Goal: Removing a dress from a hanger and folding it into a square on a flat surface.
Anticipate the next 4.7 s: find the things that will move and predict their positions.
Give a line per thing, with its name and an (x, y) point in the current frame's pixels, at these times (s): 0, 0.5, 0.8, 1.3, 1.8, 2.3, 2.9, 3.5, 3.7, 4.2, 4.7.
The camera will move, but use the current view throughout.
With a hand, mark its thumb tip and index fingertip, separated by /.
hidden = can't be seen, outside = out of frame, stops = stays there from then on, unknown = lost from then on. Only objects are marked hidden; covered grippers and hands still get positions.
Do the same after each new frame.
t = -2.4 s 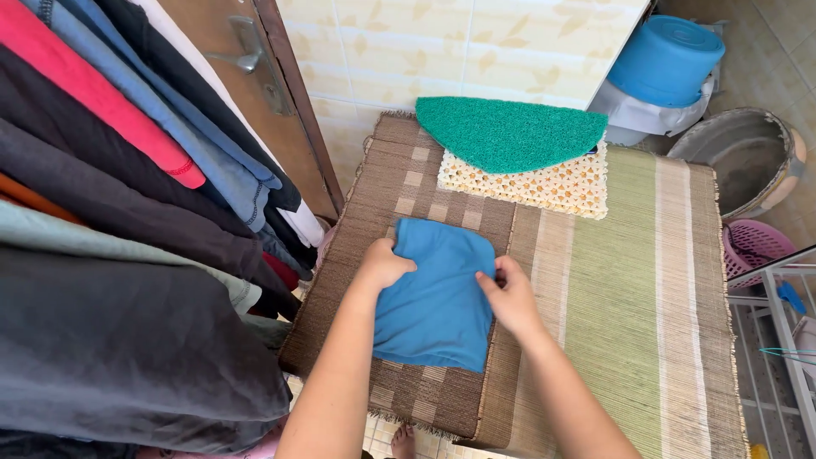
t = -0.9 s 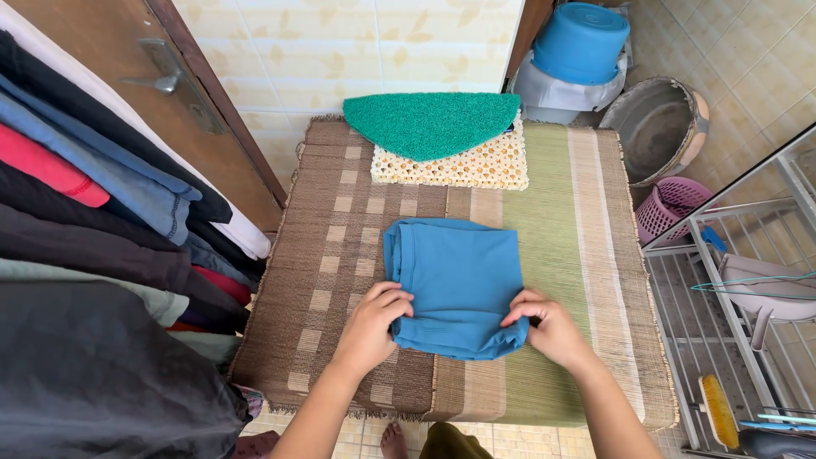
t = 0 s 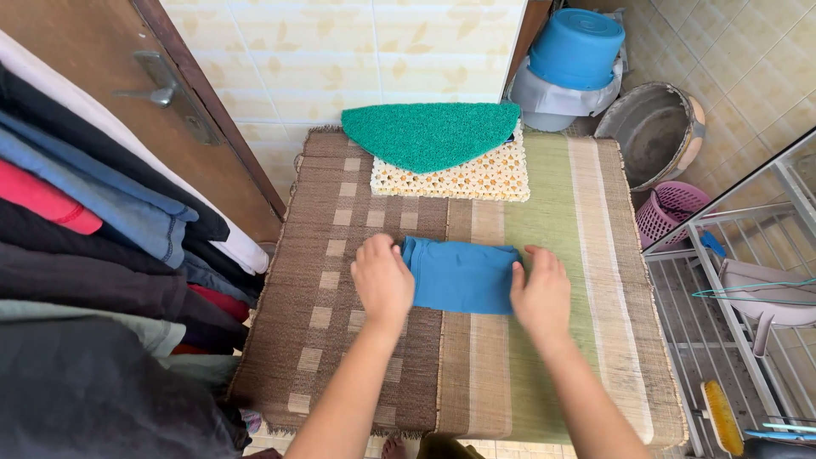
blue folded garment: (462, 277) (459, 276) (466, 277) (459, 278) (503, 304) (599, 335) outside outside outside outside outside
left hand: (391, 249)/(394, 246) (443, 279)/(435, 244) (426, 269)/(399, 232) (429, 279)/(413, 272) (466, 276)/(449, 276) (563, 287)/(537, 286) (726, 403)/(705, 393) outside outside outside outside
right hand: (519, 266)/(526, 251) (473, 279)/(485, 245) (502, 271)/(528, 252) (497, 279)/(505, 273) (551, 299)/(538, 294) (665, 332)/(636, 331) outside outside outside outside outside

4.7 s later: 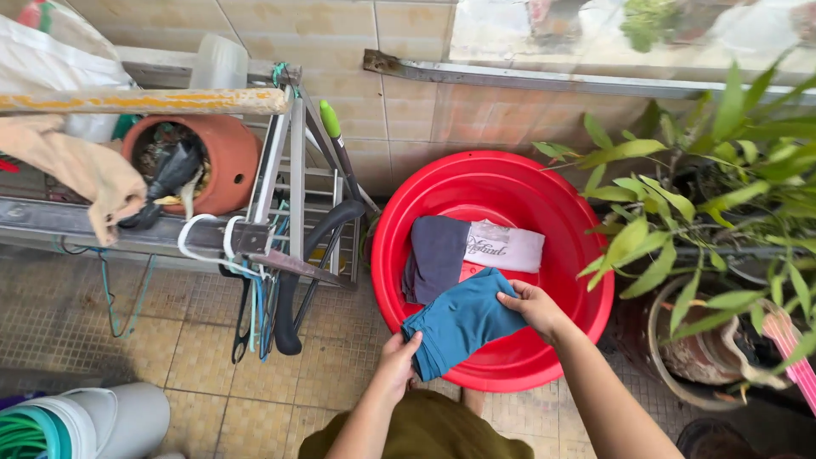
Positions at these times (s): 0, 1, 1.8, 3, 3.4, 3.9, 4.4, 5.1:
blue folded garment: (464, 321) (438, 262) (429, 251) (441, 260) (441, 260) (441, 260) (441, 260) hidden
left hand: (420, 332)/(424, 329) (423, 285)/(414, 291) (445, 280)/(433, 258) (475, 215)/(454, 187) (507, 172)/(492, 133) (606, 147)/(594, 89) outside outside
right hand: (497, 295)/(489, 288) (442, 229)/(440, 226) (430, 243)/(420, 231) (508, 187)/(506, 161) (607, 172)/(621, 133) (800, 184)/outside outside unknown

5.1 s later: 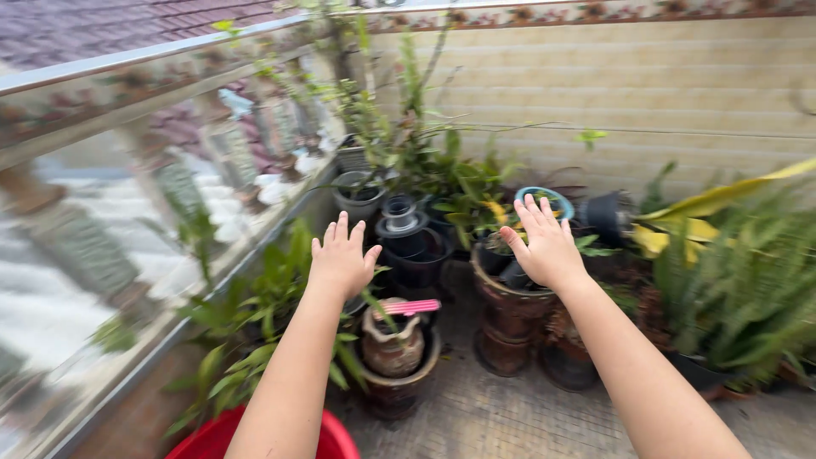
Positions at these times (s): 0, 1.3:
left hand: (378, 247)/(360, 228) (668, 171)/(664, 152)
right hand: (500, 229)/(515, 206) outside

